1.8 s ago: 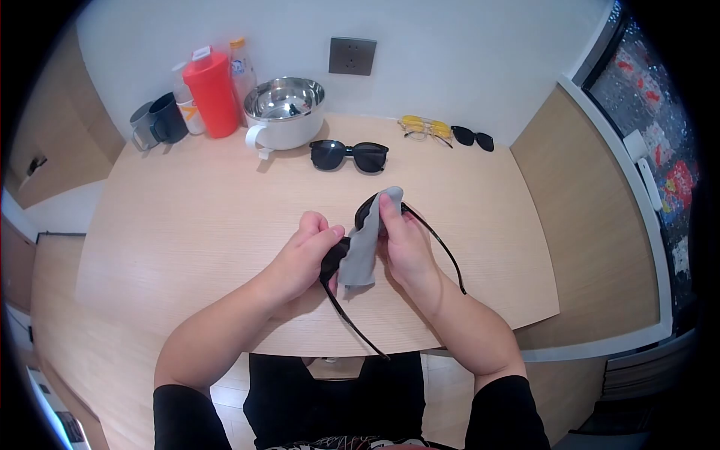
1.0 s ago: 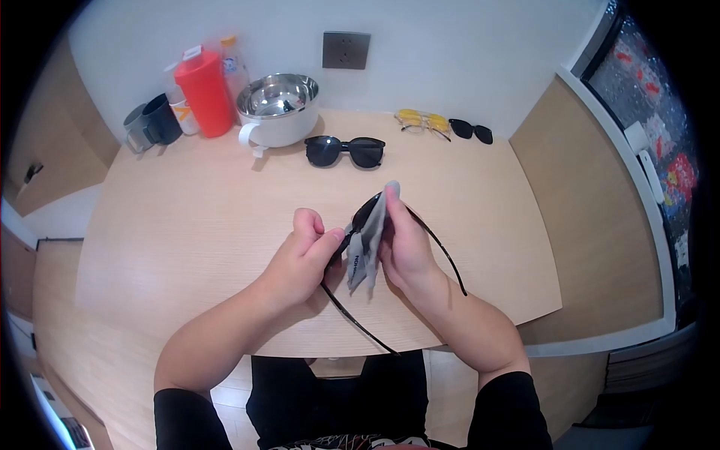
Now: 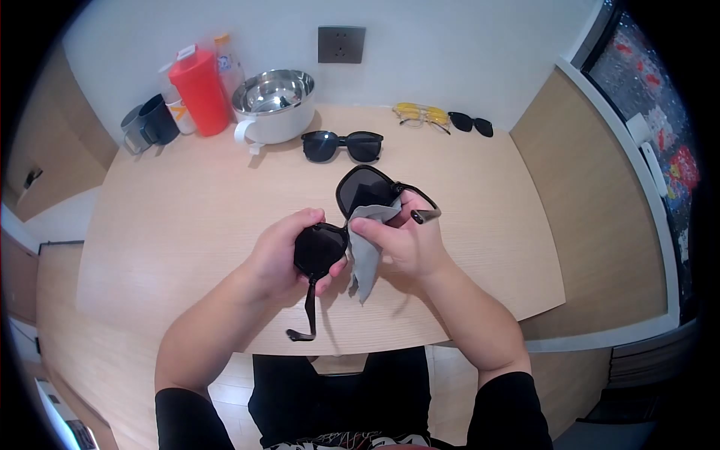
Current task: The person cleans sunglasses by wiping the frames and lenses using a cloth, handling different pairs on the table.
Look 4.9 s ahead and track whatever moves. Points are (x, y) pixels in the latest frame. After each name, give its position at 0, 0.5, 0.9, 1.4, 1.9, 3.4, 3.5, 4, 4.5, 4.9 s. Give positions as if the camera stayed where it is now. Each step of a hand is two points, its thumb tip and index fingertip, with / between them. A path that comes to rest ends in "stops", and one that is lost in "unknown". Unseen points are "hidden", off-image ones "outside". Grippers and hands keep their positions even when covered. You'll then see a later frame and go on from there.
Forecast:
black square-framed sunglasses: (345, 225) (352, 235) (349, 228) (335, 242) (342, 227) (344, 226) (348, 228) (348, 234) (350, 236) (347, 243)
grey cleaning cloth: (364, 247) (364, 246) (364, 245) (354, 246) (356, 242) (362, 237) (371, 230) (374, 245) (366, 264) (351, 282)
left hand: (317, 208)/(331, 233) (335, 220)/(334, 230) (316, 208)/(336, 239) (330, 219)/(332, 230) (315, 209)/(333, 234) (312, 208)/(335, 247) (314, 210)/(342, 235) (314, 210)/(330, 241) (315, 213)/(336, 229) (317, 218)/(332, 242)
right hand: (360, 223)/(364, 201) (359, 199)/(363, 204) (371, 209)/(366, 201) (358, 206)/(356, 206) (364, 213)/(359, 205) (365, 210)/(363, 204) (380, 198)/(376, 194) (376, 214)/(371, 203) (364, 236)/(367, 219) (344, 259)/(348, 233)

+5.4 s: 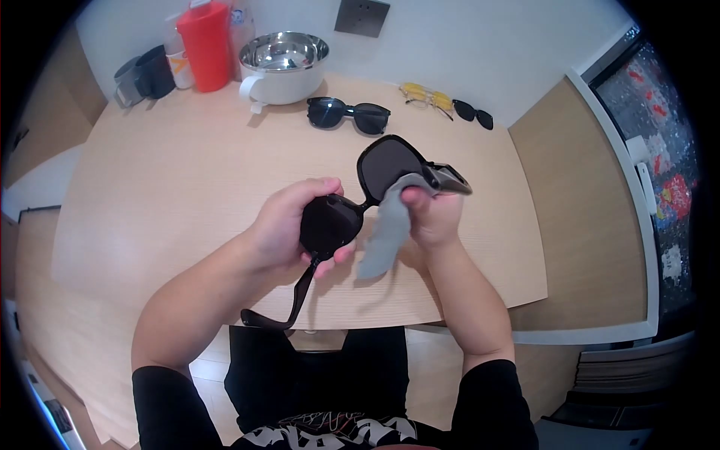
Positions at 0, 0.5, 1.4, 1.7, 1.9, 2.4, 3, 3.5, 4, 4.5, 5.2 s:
black square-framed sunglasses: (363, 206) (365, 207) (360, 187) (352, 194) (354, 195) (356, 195) (359, 194) (366, 192) (367, 195) (364, 187) (368, 182)
grey cleaning cloth: (389, 225) (387, 227) (354, 222) (363, 216) (368, 220) (370, 215) (371, 216) (401, 189) (411, 196) (391, 195) hidden
left hand: (330, 177)/(345, 214) (330, 178)/(348, 227) (339, 184)/(323, 190) (345, 182)/(321, 183) (357, 190)/(321, 184) (363, 200)/(320, 189) (362, 200)/(318, 189) (360, 215)/(324, 195) (366, 222)/(327, 199) (361, 206)/(322, 193) (342, 188)/(318, 187)
right hand: (393, 196)/(400, 187) (388, 200)/(399, 201) (353, 184)/(353, 185) (363, 180)/(362, 182) (365, 178)/(371, 192) (371, 181)/(387, 197) (368, 186)/(392, 199) (417, 155)/(432, 177) (419, 156)/(433, 164) (405, 173)/(412, 169) (375, 203)/(366, 186)

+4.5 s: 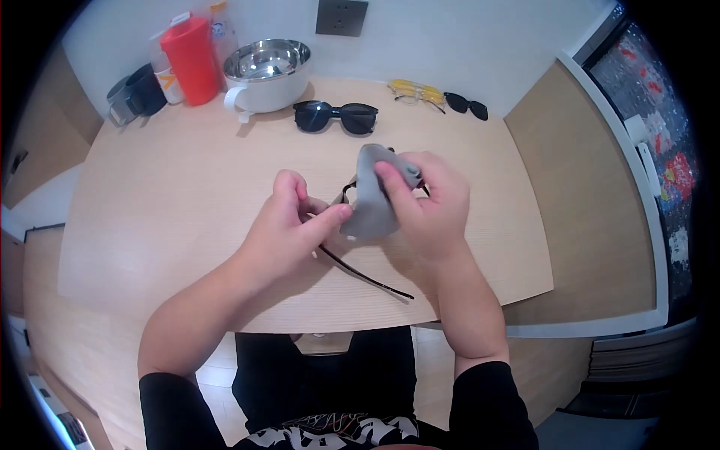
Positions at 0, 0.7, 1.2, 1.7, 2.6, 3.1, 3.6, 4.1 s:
black square-framed sunglasses: (345, 189) (350, 184) (343, 185) (334, 160) (350, 183) (324, 222) (308, 241) (307, 244)
grey cleaning cloth: (372, 195) hidden hidden (363, 233) (348, 208) (338, 244) (329, 251) (330, 252)
left hand: (344, 208)/(306, 197) (323, 191)/(300, 192) (321, 183)/(300, 191) (283, 158)/(320, 183) (307, 173)/(315, 187) (309, 203)/(274, 129) (294, 200)/(312, 187) (299, 188)/(301, 174)
right hand: (385, 171)/(393, 166) (360, 204)/(348, 187) (353, 218)/(333, 194) (358, 206)/(342, 191) (350, 198)/(347, 198) (331, 240)/(329, 231) (323, 253)/(323, 244) (324, 261)/(321, 247)

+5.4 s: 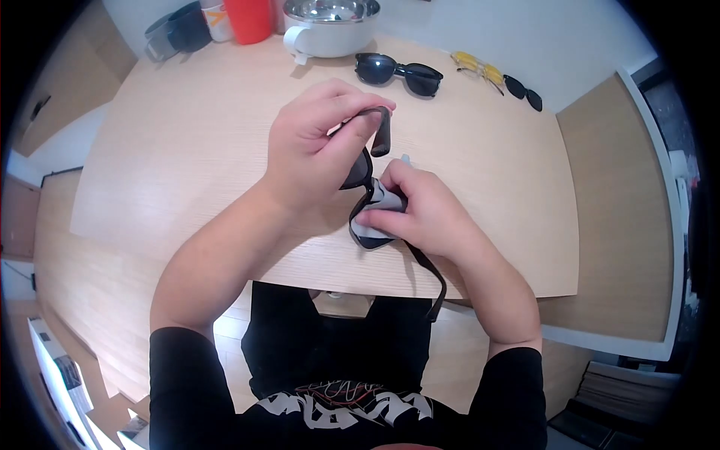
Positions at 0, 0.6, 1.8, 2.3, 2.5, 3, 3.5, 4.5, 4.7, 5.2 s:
black square-framed sunglasses: (369, 189) (367, 198) (355, 149) (360, 106) (366, 107) (373, 109) (383, 122) (410, 129) (401, 128) (382, 119)
grey cleaning cloth: (379, 210) (387, 206) (436, 140) (408, 154) (405, 153) (438, 136) (414, 147) (435, 142) (432, 144) (417, 163)
left hand: (373, 119)/(389, 107) (375, 121)/(387, 112) (350, 88)/(357, 73) (326, 64)/(326, 61) (318, 67)/(327, 73) (323, 70)/(331, 78) (355, 112)/(358, 110) (389, 150)/(384, 147) (378, 135)/(371, 137) (320, 79)/(325, 94)
right hand: (368, 229)/(383, 200) (377, 206)/(391, 207) (468, 111)/(442, 108) (462, 119)/(431, 108) (451, 124)/(426, 108) (470, 119)/(451, 100) (420, 127)/(417, 116) (435, 118)/(427, 114) (424, 128)/(417, 120) (420, 143)/(416, 129)

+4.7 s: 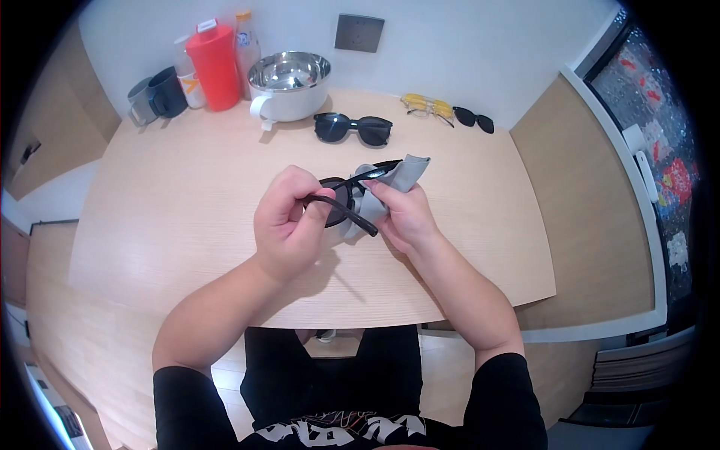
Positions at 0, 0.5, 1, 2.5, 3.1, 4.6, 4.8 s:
black square-framed sunglasses: (350, 184) (333, 180) (334, 184) (322, 180) (330, 176) (377, 111) (381, 79)
grey cleaning cloth: (382, 191) (370, 210) (368, 210) (370, 217) (405, 147) (363, 134) (363, 134)
left hand: (327, 196)/(323, 198) (279, 157)/(285, 168) (284, 163)/(289, 172) (263, 154)/(272, 163) (260, 156)/(287, 159) (332, 176)/(332, 163) (349, 199)/(349, 178)
right hand: (373, 179)/(368, 172) (370, 193)/(367, 180) (357, 199)/(359, 180) (370, 204)/(359, 174) (401, 165)/(393, 169) (374, 116)/(373, 100) (380, 80)/(377, 72)

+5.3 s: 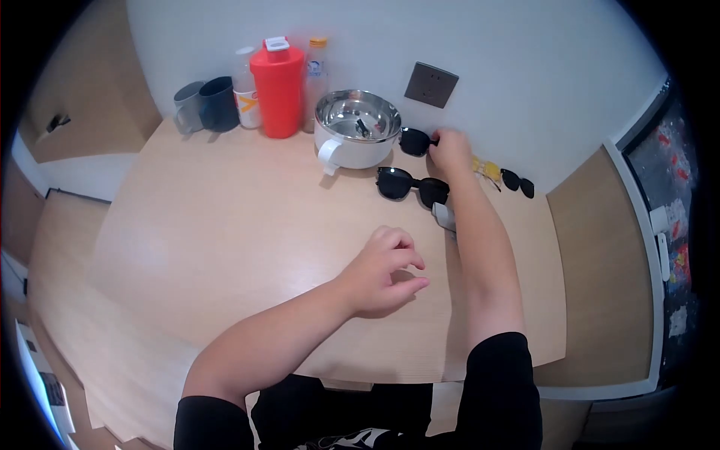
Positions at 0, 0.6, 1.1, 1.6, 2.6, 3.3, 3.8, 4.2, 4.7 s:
grey cleaning cloth: (444, 217) (444, 217) (444, 217) (444, 217) (444, 217) (444, 217) (444, 217) (438, 260) (453, 253)
black round-framed sunglasses: (414, 184) (417, 185) (444, 210) (376, 239) (398, 265) (405, 272) (405, 284) (401, 278) (399, 272)
left hand: (418, 284)/(419, 269) (418, 283)/(418, 273) (411, 266)/(410, 238) (383, 234)/(396, 226) (393, 274)/(423, 249) (392, 272)/(424, 251) (409, 274)/(418, 260) (406, 271)/(418, 254) (403, 265)/(412, 255)
right hand: (433, 146)/(436, 139) (411, 199)/(422, 168) (433, 227)/(448, 208) (451, 236)/(461, 222) (414, 279)/(411, 274) (418, 287)/(406, 272) (422, 291)/(407, 281) (436, 263)/(440, 245) (448, 256)/(451, 248)

